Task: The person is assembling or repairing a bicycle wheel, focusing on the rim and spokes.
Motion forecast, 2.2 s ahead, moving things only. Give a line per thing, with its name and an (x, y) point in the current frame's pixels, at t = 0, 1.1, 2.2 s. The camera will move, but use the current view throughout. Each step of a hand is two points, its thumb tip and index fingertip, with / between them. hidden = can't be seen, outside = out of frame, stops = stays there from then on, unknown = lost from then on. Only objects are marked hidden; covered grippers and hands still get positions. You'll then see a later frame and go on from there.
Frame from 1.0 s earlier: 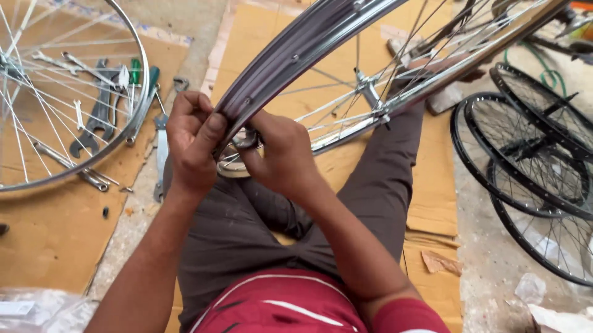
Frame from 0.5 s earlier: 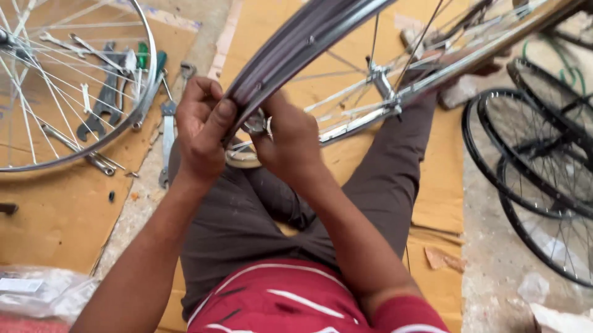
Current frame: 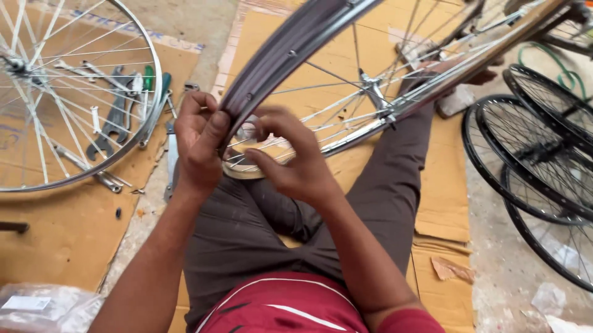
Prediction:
silver spoked bicycle wheel: (372, 91) (373, 92) (384, 99)
round metal spoke wrench: (246, 130) (253, 131) (278, 124)
left hand: (220, 115)/(214, 108) (221, 115)/(217, 111) (229, 122)/(234, 148)
right hand: (253, 146)/(254, 124) (249, 130)/(255, 110) (271, 136)/(274, 114)

